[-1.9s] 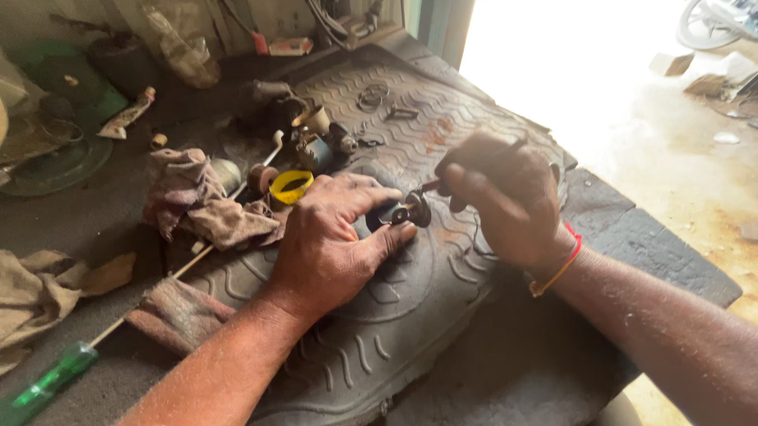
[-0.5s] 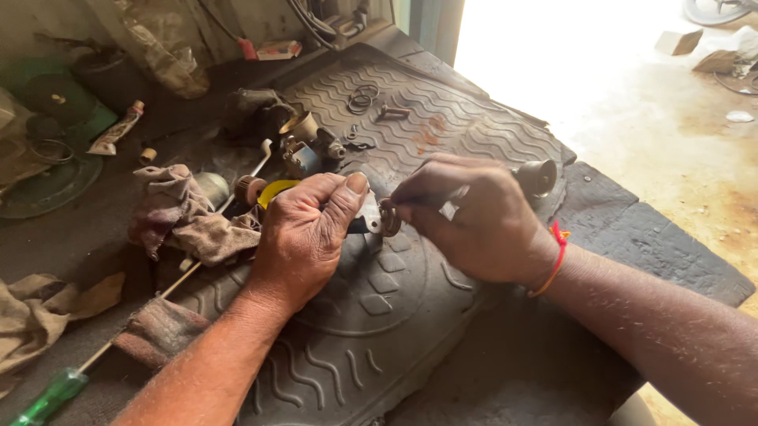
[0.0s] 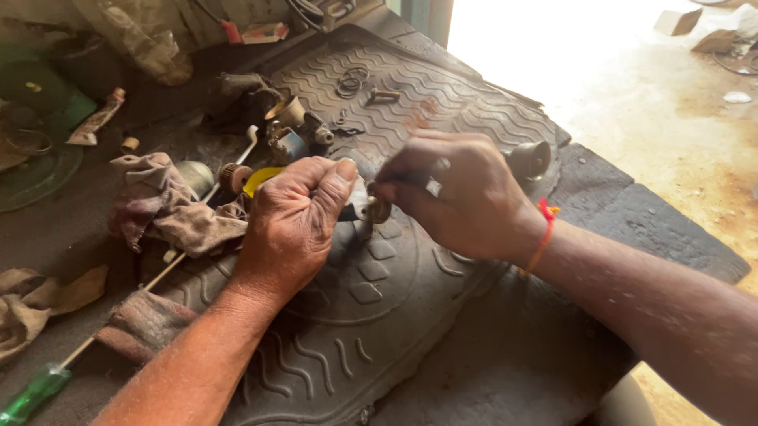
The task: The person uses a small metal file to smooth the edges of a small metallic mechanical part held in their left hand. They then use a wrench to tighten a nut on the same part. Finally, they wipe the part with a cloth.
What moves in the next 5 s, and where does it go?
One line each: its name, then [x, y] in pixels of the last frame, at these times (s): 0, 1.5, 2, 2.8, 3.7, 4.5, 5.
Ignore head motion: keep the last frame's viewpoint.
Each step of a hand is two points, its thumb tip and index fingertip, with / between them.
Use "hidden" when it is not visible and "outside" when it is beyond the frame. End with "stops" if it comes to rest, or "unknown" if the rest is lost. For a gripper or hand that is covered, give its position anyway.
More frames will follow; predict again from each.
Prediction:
small metal mechanical part with disc end: [358, 205] [357, 200] [356, 204] [368, 179] [381, 206] [360, 200] [363, 199]
small metal file: [397, 186] [411, 179] [415, 182] [412, 149] [406, 176] [388, 180] [380, 171]
left hand: [349, 166]/[354, 190] [339, 159]/[332, 193] [338, 160]/[337, 190] [365, 136]/[354, 138] [372, 159]/[358, 179] [351, 146]/[338, 174] [351, 147]/[338, 177]
right hand: [384, 189]/[384, 181] [405, 184]/[401, 176] [407, 185]/[404, 179] [407, 150]/[410, 142] [410, 168]/[405, 164] [396, 161]/[392, 162] [382, 167]/[388, 156]

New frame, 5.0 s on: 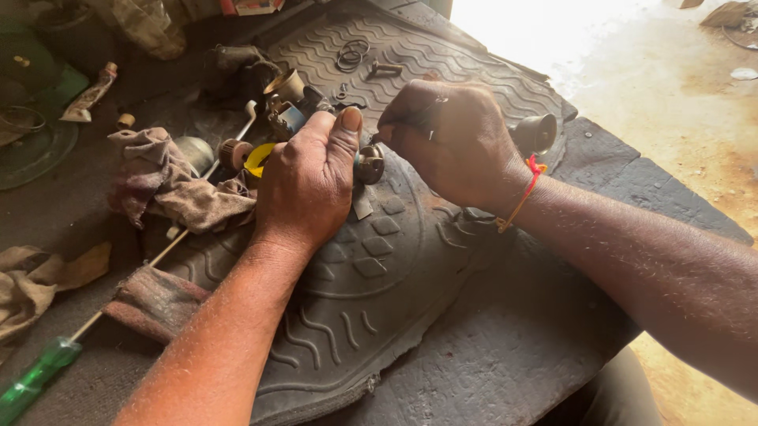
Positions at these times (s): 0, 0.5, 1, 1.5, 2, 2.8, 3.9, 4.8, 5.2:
small metal file: [381, 136] [388, 149] [389, 148] [376, 137] [389, 147] [387, 146] [394, 153] stops
left hand: [353, 112]/[340, 145] [352, 108]/[341, 143] [354, 114]/[341, 144] [355, 116]/[348, 142] [357, 119]/[342, 147] [359, 117]/[349, 140] [359, 123]/[350, 145] [367, 137]/[362, 148] [344, 136]/[343, 118]
right hand: [383, 132]/[390, 122] [394, 146]/[396, 140] [402, 127]/[400, 135] [384, 125]/[387, 124] [392, 141]/[395, 146] [395, 140]/[395, 140] [398, 153]/[399, 145] [395, 146]/[396, 140] [404, 154]/[403, 145]

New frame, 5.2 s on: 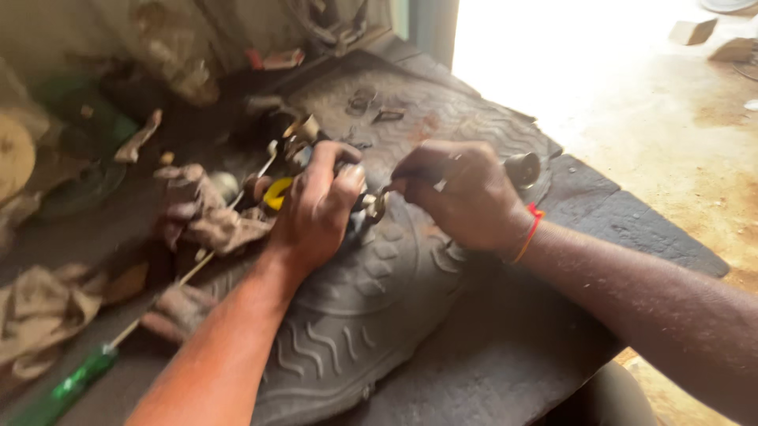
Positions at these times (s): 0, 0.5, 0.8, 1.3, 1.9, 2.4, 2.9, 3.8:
small metal mechanical part with disc end: [368, 206] [380, 205] [381, 203] [384, 205] [383, 207] [376, 204] [384, 205] [385, 212]
left hand: [351, 171]/[351, 156] [363, 166]/[365, 162] [365, 171]/[365, 157] [368, 167]/[369, 161] [375, 164]/[370, 158] [360, 170]/[365, 159] [372, 171]/[372, 155] [373, 179]/[377, 160]

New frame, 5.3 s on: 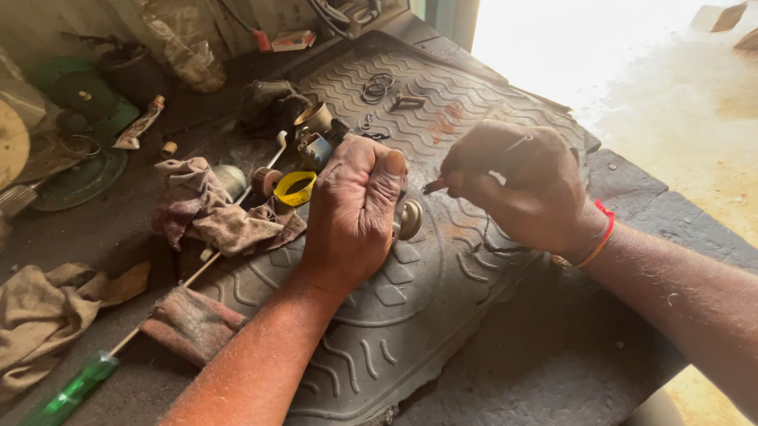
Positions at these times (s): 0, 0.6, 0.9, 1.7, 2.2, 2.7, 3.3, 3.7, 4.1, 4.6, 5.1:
small metal file: [441, 183] [450, 191] [451, 202] [439, 198] [431, 191] [434, 193] [437, 190] [436, 183] [441, 177] [440, 181] [432, 195]
left hand: [401, 155]/[394, 173] [415, 149]/[398, 179] [408, 147]/[398, 177] [394, 143]/[382, 186] [391, 148]/[386, 184] [383, 150]/[384, 185] [408, 153]/[406, 172] [397, 157]/[406, 191] [462, 225]/[414, 190] [399, 183]/[385, 200] [415, 171]/[408, 186]
right hand: [458, 177]/[451, 178] [446, 201]/[436, 196] [444, 215]/[434, 211] [439, 208]/[430, 201] [436, 197]/[430, 193] [433, 205]/[428, 200] [437, 198]/[433, 186] [442, 186]/[444, 179] [439, 181]/[449, 172] [436, 160]/[458, 164] [430, 178]/[447, 186]

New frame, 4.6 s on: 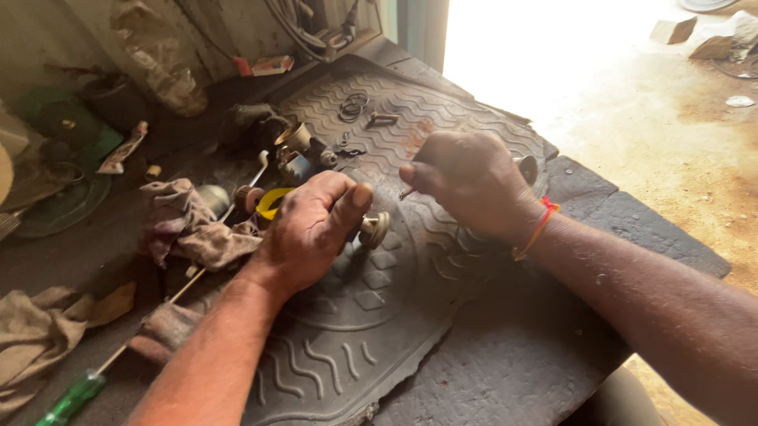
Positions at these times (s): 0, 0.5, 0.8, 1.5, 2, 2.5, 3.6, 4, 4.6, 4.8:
small metal mechanical part with disc end: [366, 227] [382, 228] [385, 228] [371, 222] [364, 217] [366, 219] [364, 218] [367, 212] stops
small metal file: [410, 191] [401, 203] [402, 206] [396, 205] [387, 227] [404, 204] [396, 226] [393, 219] [378, 235] [396, 206]
left hand: [368, 194]/[359, 210] [380, 182]/[378, 196] [382, 183]/[368, 198] [352, 175]/[356, 184] [345, 175]/[351, 195] [352, 172]/[361, 191] [350, 172]/[361, 183] [350, 170]/[359, 190] [353, 176]/[357, 185] [343, 170]/[353, 191]
right hand: [404, 172]/[426, 175] [397, 188]/[415, 195] [401, 182]/[416, 196] [398, 194]/[418, 198] [388, 231]/[409, 218] [412, 185]/[420, 202] [406, 212]/[410, 220] [403, 196]/[411, 208] [386, 220]/[401, 222] [398, 183]/[399, 200]

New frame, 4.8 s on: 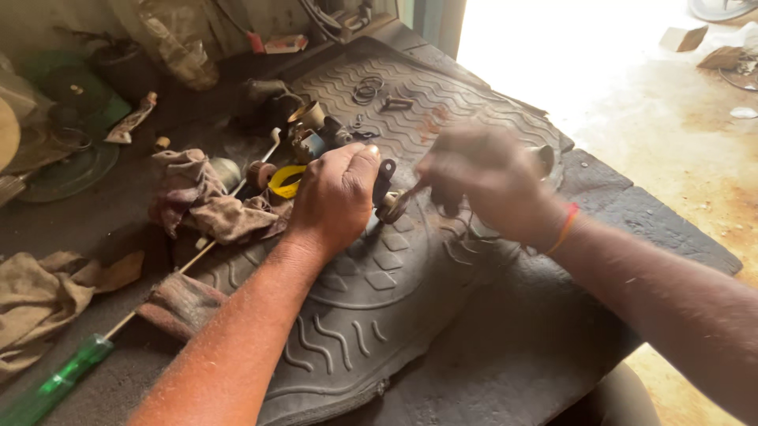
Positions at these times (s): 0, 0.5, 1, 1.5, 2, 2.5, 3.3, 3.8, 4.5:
small metal file: [417, 188] [420, 170] [400, 199] [421, 174] [416, 180] [406, 207] [408, 174] [401, 198] [402, 200]
left hand: [363, 152]/[370, 174] [375, 157]/[372, 162] [368, 132]/[378, 163] [358, 142]/[364, 166] [364, 147]/[362, 172] [364, 148]/[364, 170] [359, 144]/[359, 165] [358, 149]/[357, 171] [350, 154]/[352, 177]
right hand: [421, 165]/[419, 183] [434, 142]/[432, 163] [404, 177]/[420, 191] [435, 151]/[438, 157] [428, 155]/[429, 176] [413, 191]/[419, 201] [421, 155]/[432, 170] [412, 190]/[425, 194] [409, 194]/[416, 192]

